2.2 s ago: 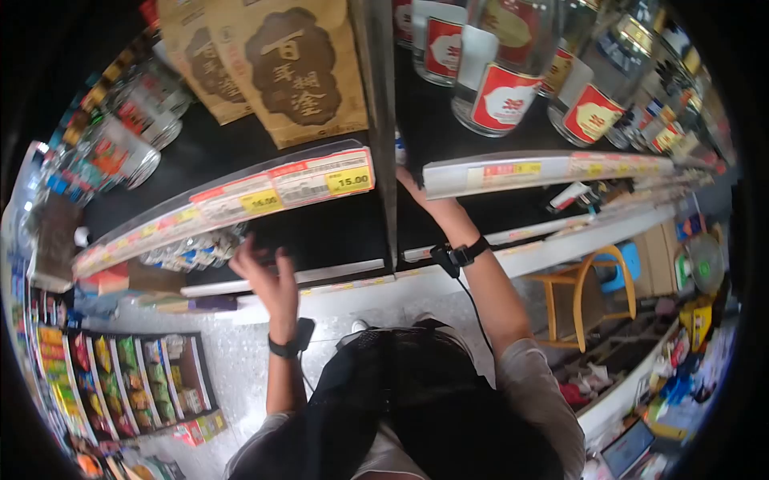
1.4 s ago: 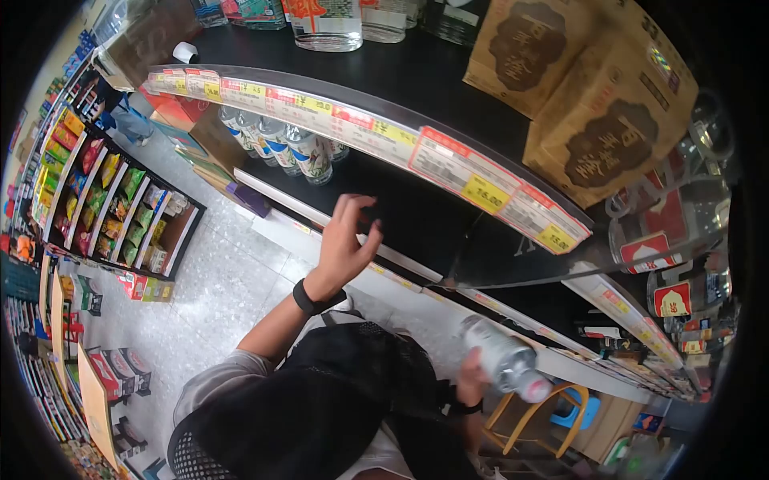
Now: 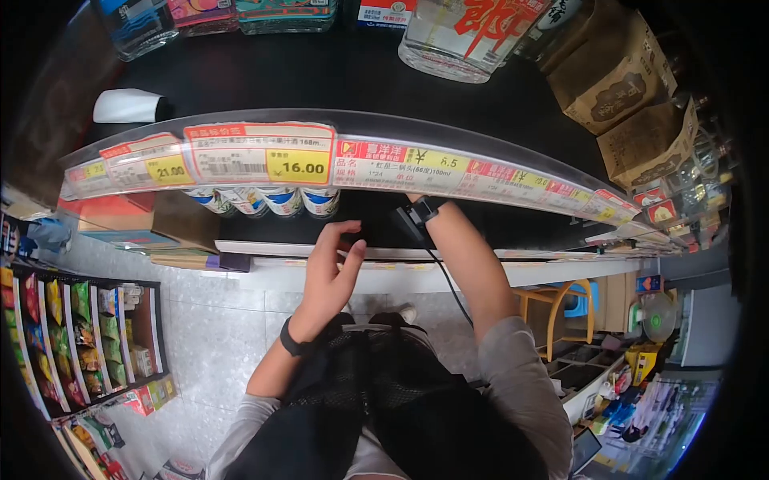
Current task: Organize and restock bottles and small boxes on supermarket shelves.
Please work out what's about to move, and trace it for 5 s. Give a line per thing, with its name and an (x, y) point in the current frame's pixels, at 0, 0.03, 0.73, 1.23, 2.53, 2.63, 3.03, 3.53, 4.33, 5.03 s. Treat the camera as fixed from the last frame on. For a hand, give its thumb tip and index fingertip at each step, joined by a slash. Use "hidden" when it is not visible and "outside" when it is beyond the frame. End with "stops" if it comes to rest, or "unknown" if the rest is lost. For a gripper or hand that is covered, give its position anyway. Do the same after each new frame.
clear liquor bottle with white and blue label: hidden hidden hidden hidden (505, 314) (470, 298) (377, 184) hidden hidden hidden
left hand: (363, 243)/(359, 223) (363, 243)/(359, 225) (425, 234)/(418, 223) (526, 287)/(518, 292) (484, 298)/(495, 260) (453, 279)/(458, 242) (378, 231)/(362, 189) (367, 239)/(359, 213) (502, 304)/(501, 302) (543, 283)/(545, 277)
right hand: (370, 150)/(376, 131) (368, 150)/(374, 132) (509, 273)/(503, 279) (551, 171)/(558, 165) (476, 303)/(508, 277) (448, 288)/(475, 257) (368, 189)/(381, 168) (354, 160)/(359, 144) (542, 245)/(541, 245) (556, 187)/(564, 181)

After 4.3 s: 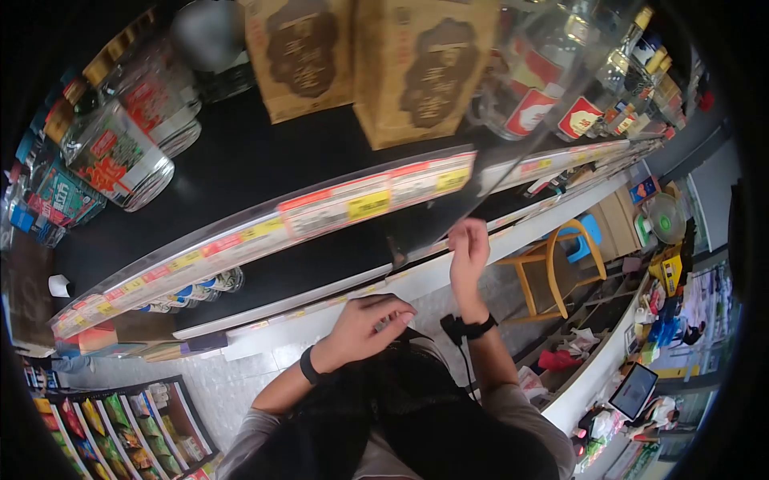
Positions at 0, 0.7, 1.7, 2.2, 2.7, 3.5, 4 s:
clear liquor bottle with white and blue label: hidden hidden (335, 310) (260, 261) hidden hidden hidden
left hand: (408, 317)/(409, 314) (468, 270)/(470, 262) (340, 316)/(311, 283) (273, 283)/(238, 259) (265, 290)/(243, 265) (369, 317)/(370, 304) (463, 293)/(466, 286)
right hand: (457, 227)/(457, 227) (472, 151)/(478, 140) (328, 328)/(327, 281) (254, 272)/(261, 240) (243, 244)/(249, 230) (457, 202)/(452, 203) (454, 173)/(458, 167)

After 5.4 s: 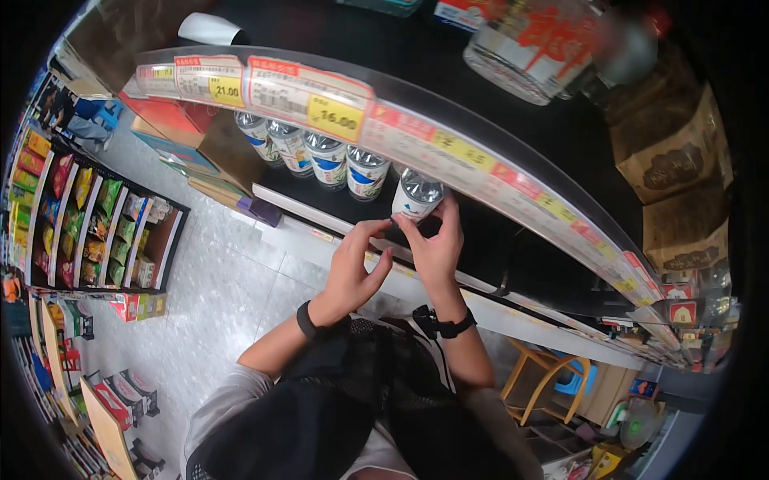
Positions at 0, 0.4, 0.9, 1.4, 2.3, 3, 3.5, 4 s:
clear liquor bottle with white and blue label: (417, 196) (397, 201) (404, 193) stops
left hand: (391, 252)/(389, 223) (384, 247)/(384, 223) (489, 331)/(497, 325) (541, 353)/(549, 349) (453, 303)/(463, 263) (436, 249)/(445, 228) (420, 288)/(425, 285) (509, 330)/(511, 328)
right hand: (398, 216)/(430, 191) (384, 206)/(416, 189) (552, 307)/(549, 306) (562, 244)/(569, 241) (459, 287)/(500, 268) (453, 149)/(465, 136) (508, 333)/(502, 332) (555, 231)/(567, 220)

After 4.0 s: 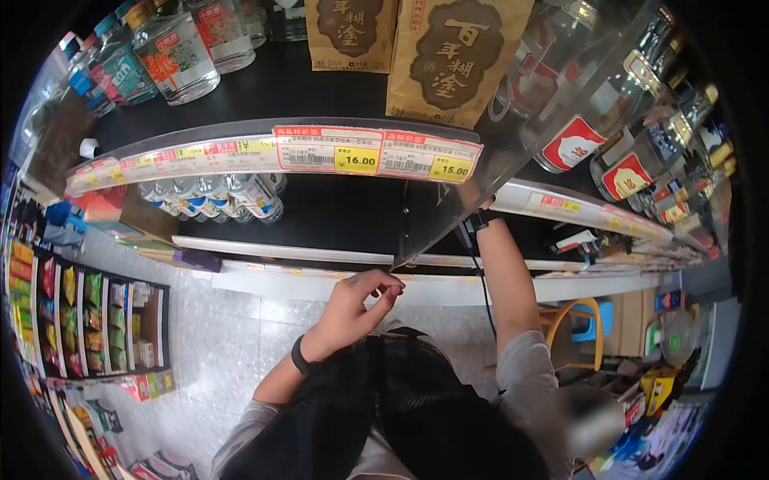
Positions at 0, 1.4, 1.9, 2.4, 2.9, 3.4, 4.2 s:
red wine bottle with white and red label: (577, 241) (577, 241) (577, 241) (577, 241) (577, 241) (563, 231) (544, 223)
left hand: (392, 290)/(397, 287) (316, 272)/(312, 236) (290, 268)/(292, 249) (299, 265)/(306, 254) (427, 320)/(436, 312) (471, 339)/(474, 332) (480, 354)/(483, 345)
right hand: (458, 178)/(468, 162) (319, 269)/(342, 225) (322, 174)/(326, 161) (297, 197)/(308, 174) (537, 255)/(564, 255) (530, 243)/(551, 232) (514, 236)/(542, 223)

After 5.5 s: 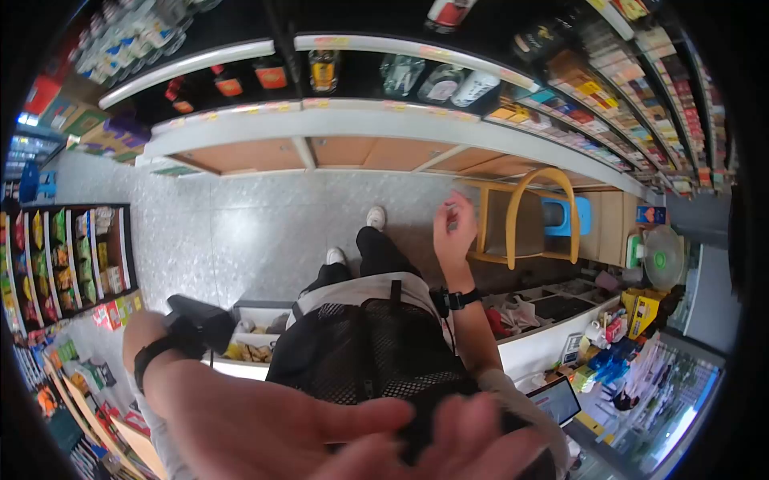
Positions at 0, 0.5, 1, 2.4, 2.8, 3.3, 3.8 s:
red wine bottle with white and red label: (449, 12) (449, 12) outside stops
left hand: (416, 397)/(456, 370) (493, 40)/(469, 12) (459, 28)/(428, 9) (270, 244)/(277, 252) (261, 283)/(270, 291) (244, 170)/(250, 174) (237, 125)/(227, 125)
right hand: (440, 205)/(451, 191) (487, 164)/(493, 151) (504, 160)/(508, 152) (424, 205)/(424, 214) (413, 223)/(417, 230) (363, 150)/(366, 155) (288, 142)/(291, 137)

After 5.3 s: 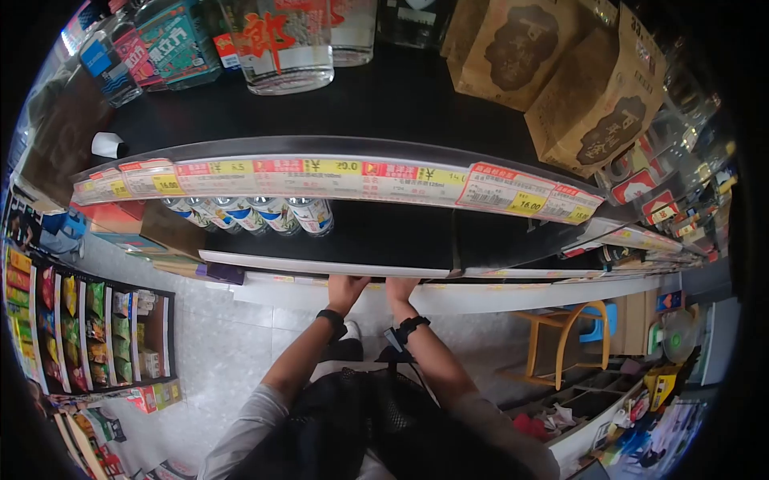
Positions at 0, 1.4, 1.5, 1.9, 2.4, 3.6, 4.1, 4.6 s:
large dark flat bottle with orange label: hidden (444, 299) (452, 265) (443, 225) (437, 225) (439, 214) (434, 200) (442, 194)
smaller dark bottle with orange label and red cap: hidden hidden hidden hidden (364, 309) (372, 210) (383, 206) (382, 205)
left hand: (370, 275)/(362, 273) (366, 276)/(356, 272) (368, 277)/(357, 272) (367, 277)/(359, 272) (385, 320)/(357, 288) (388, 230)/(342, 193) (389, 232)/(347, 187) (383, 238)/(342, 199)
right hand: (387, 260)/(403, 252) (400, 307)/(467, 264) (405, 273)/(464, 234) (403, 233)/(459, 212) (396, 227)/(459, 208) (402, 224)/(464, 209) (411, 216)/(457, 199) (418, 214)/(463, 197)

